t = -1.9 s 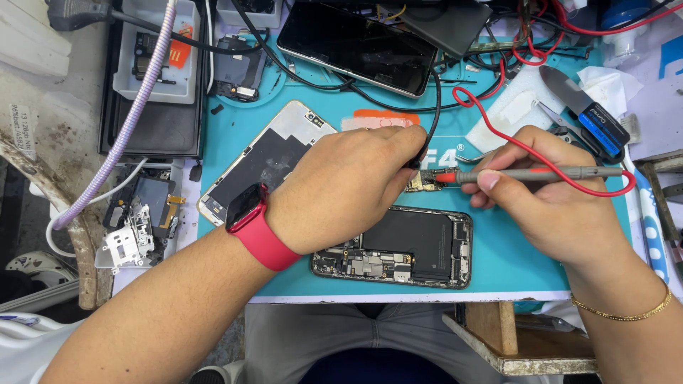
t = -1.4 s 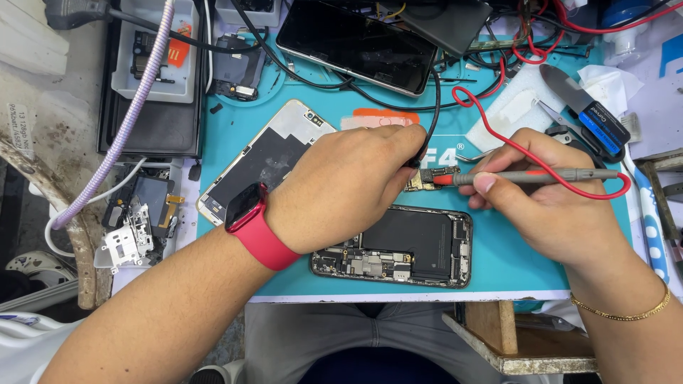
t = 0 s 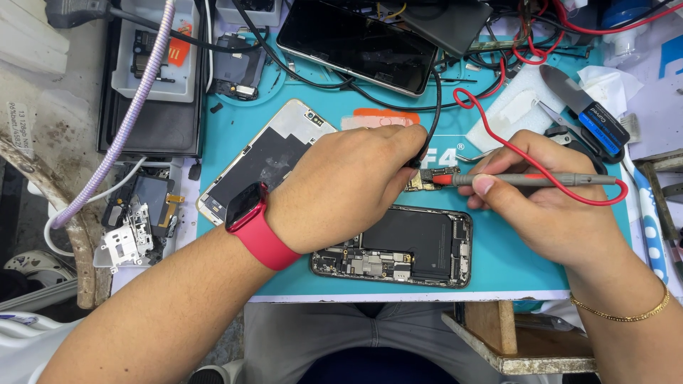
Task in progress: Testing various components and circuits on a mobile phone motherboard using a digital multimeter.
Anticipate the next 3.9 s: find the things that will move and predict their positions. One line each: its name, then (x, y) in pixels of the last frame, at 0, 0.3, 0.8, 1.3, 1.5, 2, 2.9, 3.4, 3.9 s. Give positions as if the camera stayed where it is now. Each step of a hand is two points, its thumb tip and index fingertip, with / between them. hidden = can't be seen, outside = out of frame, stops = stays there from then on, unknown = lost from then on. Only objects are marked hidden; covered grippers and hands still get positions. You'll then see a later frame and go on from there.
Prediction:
right hand: (475, 178)/(486, 185) (477, 175)/(486, 178) (475, 175)/(484, 178) (475, 174)/(484, 179) (475, 175)/(484, 178) (475, 175)/(484, 179) (467, 189)/(473, 194) stops

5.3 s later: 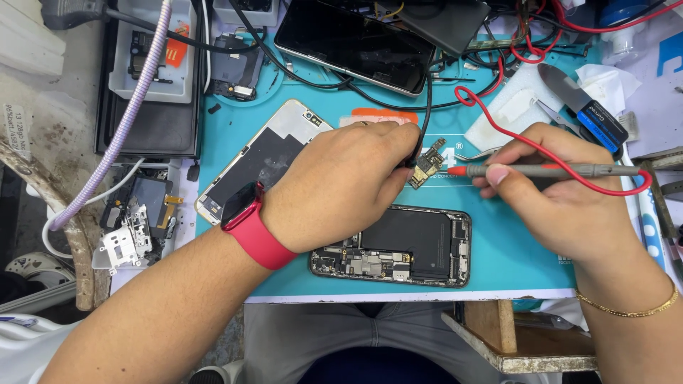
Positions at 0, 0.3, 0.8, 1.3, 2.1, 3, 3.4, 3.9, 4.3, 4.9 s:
grey and red multimeter probe: (539, 171) (535, 166) (536, 165) (526, 178) (520, 179) (518, 180) stops
right hand: (489, 166)/(496, 172) (486, 161)/(494, 163) (488, 159)/(495, 160) (478, 179)/(482, 183) (473, 179)/(475, 177) (473, 181)/(475, 177) (472, 183)/(478, 184) stops

